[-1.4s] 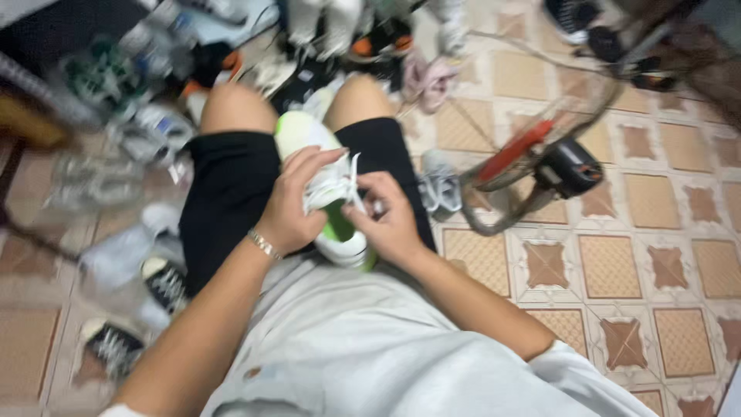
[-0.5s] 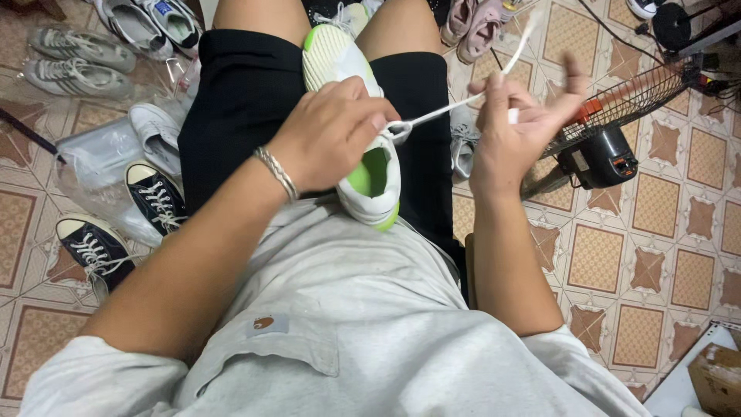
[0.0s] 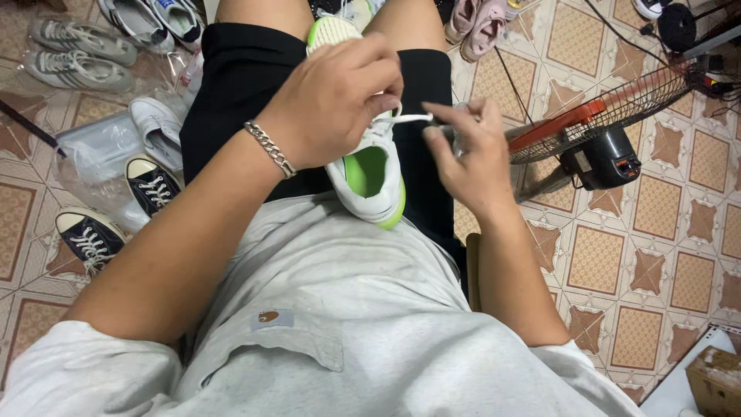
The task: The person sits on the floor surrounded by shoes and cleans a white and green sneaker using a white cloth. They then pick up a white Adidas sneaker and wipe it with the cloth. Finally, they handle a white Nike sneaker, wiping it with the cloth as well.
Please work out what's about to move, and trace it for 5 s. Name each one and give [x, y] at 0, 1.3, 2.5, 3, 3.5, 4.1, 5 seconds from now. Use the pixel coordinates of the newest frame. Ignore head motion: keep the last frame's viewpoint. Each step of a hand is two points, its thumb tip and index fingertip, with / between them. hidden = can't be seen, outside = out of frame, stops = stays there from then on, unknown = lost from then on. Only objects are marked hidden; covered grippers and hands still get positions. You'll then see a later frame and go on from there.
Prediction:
white and neon green Nike sneaker: [361, 133] [360, 130] [328, 84] [374, 86] [365, 93] [345, 104] [328, 146]
small white cloth: hidden [398, 91] hidden hidden hidden [464, 123] hidden
left hand: [399, 95]/[389, 97] [387, 98]/[398, 91] [331, 135]/[345, 115] unknown
right hand: [429, 131]/[427, 106] [398, 109]/[401, 79] [365, 141]/[364, 130] [389, 148]/[379, 134] [383, 151]/[380, 146] [457, 117]/[468, 107] [360, 124]/[363, 124]

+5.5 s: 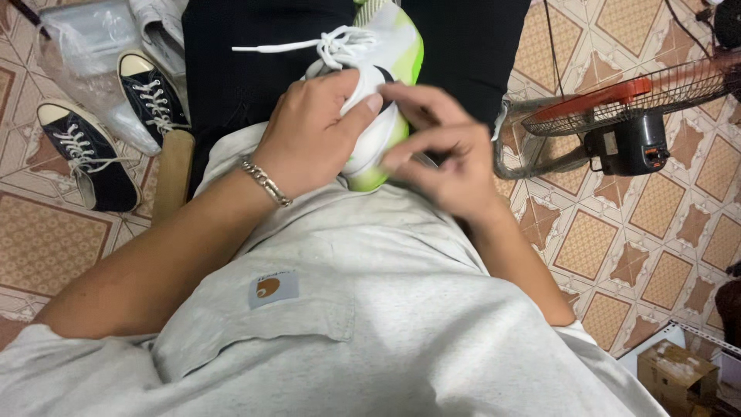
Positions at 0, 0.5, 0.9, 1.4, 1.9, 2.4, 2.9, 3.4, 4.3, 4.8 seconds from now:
white and neon green Nike sneaker: [373, 93] [391, 102] [495, 128] [492, 64] [455, 59] [451, 69] [426, 86] [432, 73] [453, 48] [461, 55]
small white cloth: hidden [449, 136] [573, 150] [520, 102] [538, 61] [524, 142] [482, 103] [490, 82] [437, 99] [457, 109]
left hand: [375, 101]/[335, 121] [388, 138]/[348, 121] [564, 94]/[483, 95] [512, 27]/[498, 15] [414, 129]/[403, 69] [478, 125]/[477, 75] [461, 115]/[464, 50] [456, 102]/[468, 33] [460, 87]/[479, 15] [486, 90]/[507, 28]
right hand: [385, 161]/[386, 151] [437, 138]/[439, 134] [574, 148]/[571, 141] [525, 94]/[529, 92] [538, 61]/[539, 55] [546, 137]/[529, 131] [505, 88]/[498, 89] [507, 69]/[493, 81] [479, 83]/[469, 81] [507, 87]/[488, 100]

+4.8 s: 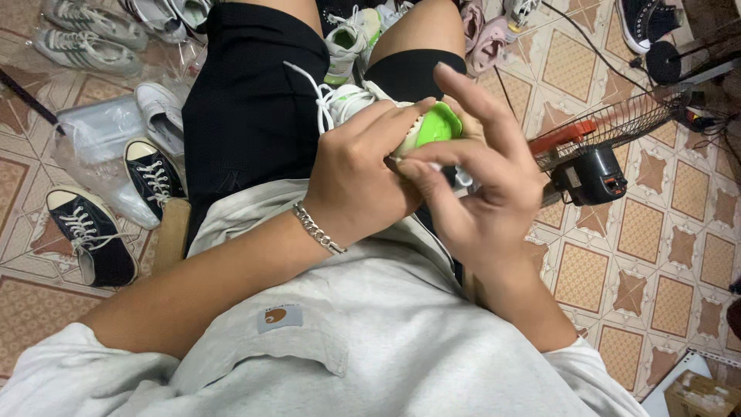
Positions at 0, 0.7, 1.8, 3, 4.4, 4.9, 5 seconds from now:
white and neon green Nike sneaker: [403, 119] [407, 133] [414, 115] [321, 181] outside [379, 47] [382, 48]
small white cloth: [399, 160] [481, 120] [515, 112] [369, 198] [454, 5] [406, 20] [394, 26]
left hand: [428, 143]/[432, 98] [441, 158]/[451, 112] [373, 170]/[330, 127] [327, 138]/[294, 171] [366, 55]/[382, 18] [376, 115]/[379, 108] [379, 123]/[381, 113]
right hand: [434, 140]/[422, 151] [465, 110]/[460, 118] [508, 105]/[500, 109] [354, 203]/[355, 200] [459, 2]/[456, 11] [411, 14]/[408, 21] [395, 21]/[393, 24]

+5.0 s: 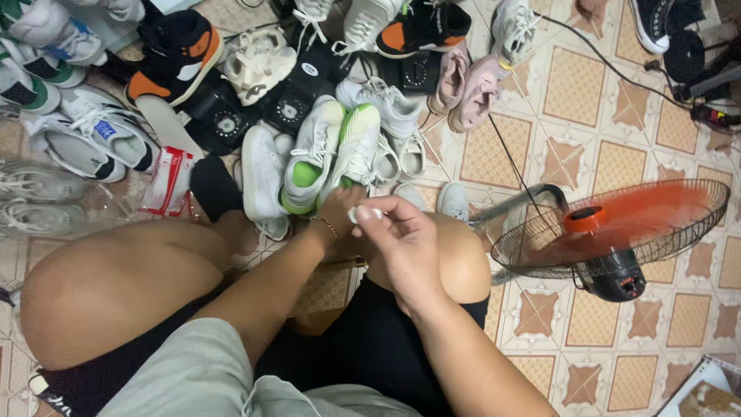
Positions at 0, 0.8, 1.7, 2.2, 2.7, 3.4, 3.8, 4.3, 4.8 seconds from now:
white and neon green Nike sneaker: [355, 151] [347, 171] stops
clear plastic bag: hidden hidden hidden hidden hidden outside outside [342, 45] [254, 16]
left hand: [365, 208]/[365, 197] [347, 239]/[338, 225] [246, 296]/[206, 248] [276, 296]/[243, 242] [50, 62]/outside [330, 197]/[309, 111] [262, 118]/[295, 67] outside [275, 17]/outside
right hand: [362, 211]/[361, 207] [370, 180]/[374, 166] [499, 305]/[502, 304] [466, 216]/[473, 197] [360, 216]/[365, 208] [355, 239]/[394, 151] outside [447, 59]/[439, 64] [260, 72]/[284, 32]

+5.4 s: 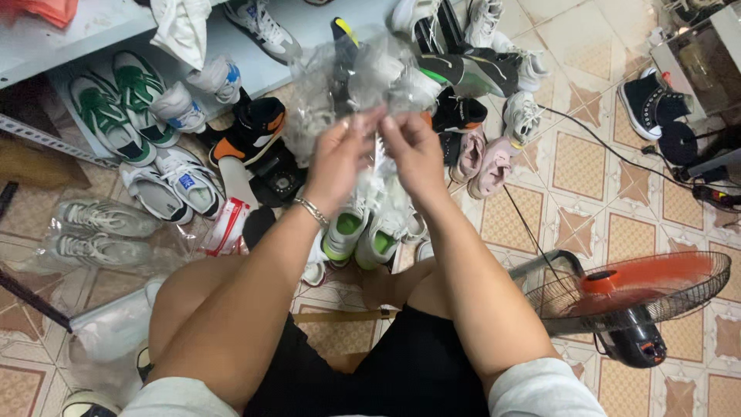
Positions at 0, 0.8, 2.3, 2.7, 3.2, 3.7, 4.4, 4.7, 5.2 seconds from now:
white and neon green Nike sneaker: [383, 229] [383, 229] [436, 280] [402, 255] [362, 160] [326, 194] [292, 205] [298, 223] hidden
white and neon green Nike sneaker: [348, 226] [348, 226] [348, 226] [348, 226] [348, 226] [348, 226] [357, 204] [449, 199] [419, 238]
clear plastic bag: [359, 98] [367, 156] [289, 162] [340, 194] [340, 164] [327, 161] [310, 168] [320, 186] [340, 214]
left hand: [357, 116]/[378, 106] [312, 118]/[321, 91] [339, 199]/[384, 135] [363, 230]/[400, 171] [384, 222]/[425, 175] [286, 148]/[291, 83] [298, 158]/[305, 128] [316, 168]/[335, 124] [336, 209]/[374, 165]
right hand: [382, 119]/[380, 128] [396, 127]/[393, 118] [475, 291]/[509, 287] [399, 243]/[421, 234] [365, 169]/[377, 139] [379, 152]/[362, 157] [359, 212]/[372, 207] [449, 192]/[481, 197] [444, 217]/[440, 216]

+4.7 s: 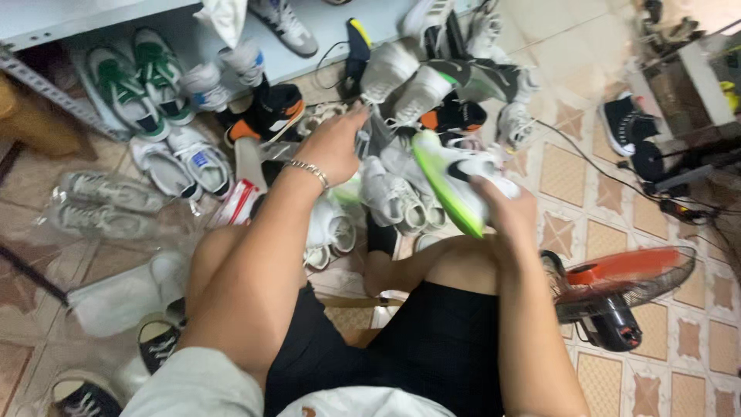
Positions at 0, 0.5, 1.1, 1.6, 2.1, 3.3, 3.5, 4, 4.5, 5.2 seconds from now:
white and neon green Nike sneaker: [338, 191] hidden hidden hidden [226, 145] [45, 218] stops
white and neon green Nike sneaker: [465, 183] [439, 219] [340, 173] [348, 227] [272, 142] [84, 235] stops
clear plastic bag: [353, 162] [360, 187] [345, 178] [356, 202] [230, 111] [72, 225] stops
white Adidas sneaker with black stripes and blue tongue label: [201, 160] [201, 160] [201, 160] [201, 160] [201, 160] [201, 160] [201, 160] [201, 160] [203, 165] [196, 191]
left hand: [347, 148]/[365, 108] [361, 188]/[397, 150] [381, 234]/[436, 191] [355, 176]/[379, 118] [182, 157]/[90, 34] [181, 273]/[181, 261] [204, 364]/[214, 335] [224, 316]/[224, 302] [227, 217]/[222, 191] [204, 213]/[187, 210]
right hand: [467, 177]/[490, 185] [461, 199]/[454, 201] [408, 194]/[413, 192] [347, 209]/[342, 187] [511, 148]/[487, 126] [469, 181]/[469, 173] [493, 220]/[476, 219] [465, 286]/[464, 273] [460, 262]/[452, 262] [454, 263]/[444, 260]

